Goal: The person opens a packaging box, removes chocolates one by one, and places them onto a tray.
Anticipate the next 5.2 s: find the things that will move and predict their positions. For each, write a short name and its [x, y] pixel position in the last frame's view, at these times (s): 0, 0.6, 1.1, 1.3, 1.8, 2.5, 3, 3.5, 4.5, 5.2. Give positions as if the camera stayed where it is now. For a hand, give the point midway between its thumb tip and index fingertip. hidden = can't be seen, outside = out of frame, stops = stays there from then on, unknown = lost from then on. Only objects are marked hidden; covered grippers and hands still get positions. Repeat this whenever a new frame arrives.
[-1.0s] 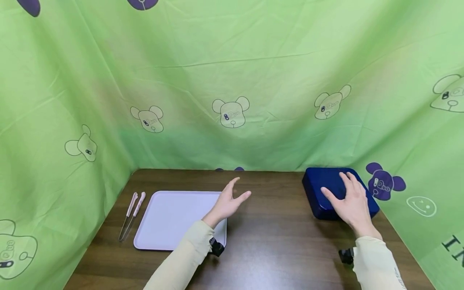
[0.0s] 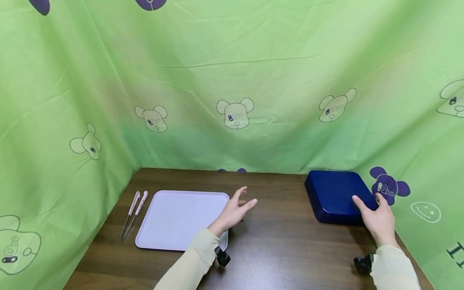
dark blue chocolate box base: [344, 218] [339, 218] [333, 229] [330, 233] [319, 243] [299, 246] [286, 247] [274, 246] [272, 249] [272, 249]
dark blue box lid: [342, 192] [340, 193] [333, 202] [328, 205] [316, 211] [299, 215] [287, 215] [275, 215] [270, 216] [271, 217]
left hand: [264, 192] [272, 199] [279, 205] [282, 206] [287, 211] [286, 213] [275, 214] [264, 215] [255, 213] [255, 213]
right hand: [380, 195] [379, 201] [371, 209] [366, 211] [352, 215] [332, 219] [318, 219] [305, 218] [309, 214] [311, 216]

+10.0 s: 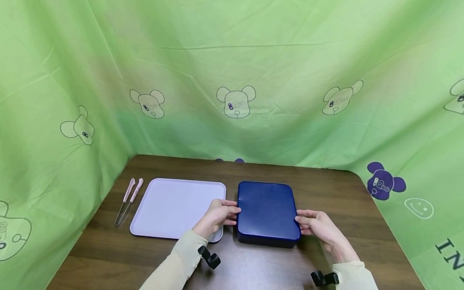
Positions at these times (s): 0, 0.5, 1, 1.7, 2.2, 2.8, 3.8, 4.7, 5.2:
dark blue box lid: [268, 209] [268, 207] [268, 208] [268, 208] [268, 208] [268, 208] [268, 207] [269, 204] [270, 200]
left hand: [252, 208] [252, 204] [252, 204] [253, 205] [252, 204] [252, 205] [252, 202] [252, 198] [251, 195]
right hand: [307, 216] [305, 209] [306, 209] [307, 209] [307, 208] [308, 208] [309, 205] [309, 203] [312, 200]

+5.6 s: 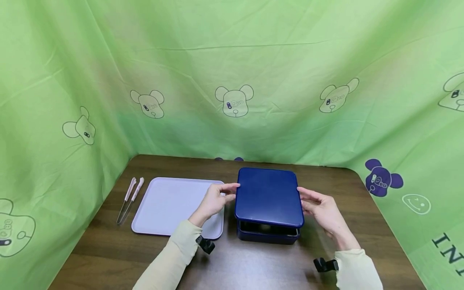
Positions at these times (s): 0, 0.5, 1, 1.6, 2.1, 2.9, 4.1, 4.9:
dark blue box lid: [269, 195] [269, 192] [269, 186] [271, 181] [271, 177] [270, 176] [278, 184] [308, 194]
left hand: [250, 191] [251, 187] [249, 181] [249, 178] [251, 177] [250, 177] [259, 182] [292, 191]
right hand: [311, 195] [310, 191] [311, 185] [310, 183] [312, 183] [312, 181] [319, 180] [345, 188]

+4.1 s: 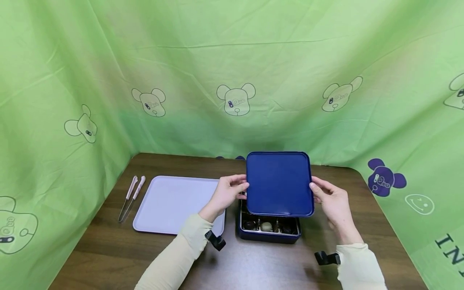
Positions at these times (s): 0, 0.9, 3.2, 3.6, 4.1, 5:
dark blue box lid: [279, 184] [308, 192] [330, 199] [331, 200] [332, 201] [324, 201]
left hand: [261, 181] [294, 190] [334, 193] [334, 196] [333, 195] [327, 180]
right hand: [321, 180] [347, 188] [374, 202] [374, 202] [374, 205] [364, 178]

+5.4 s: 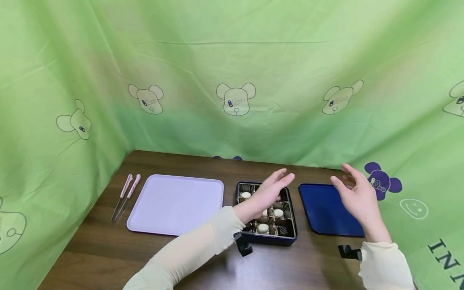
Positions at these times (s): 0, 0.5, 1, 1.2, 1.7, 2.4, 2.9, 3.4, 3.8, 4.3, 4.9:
left hand: [303, 172] [266, 158] [230, 157] [215, 159] [174, 171] [136, 184] [132, 191] [141, 196] [141, 195] [139, 194] [135, 193]
right hand: [350, 169] [330, 168] [317, 176] [311, 181] [305, 187] [301, 194] stops

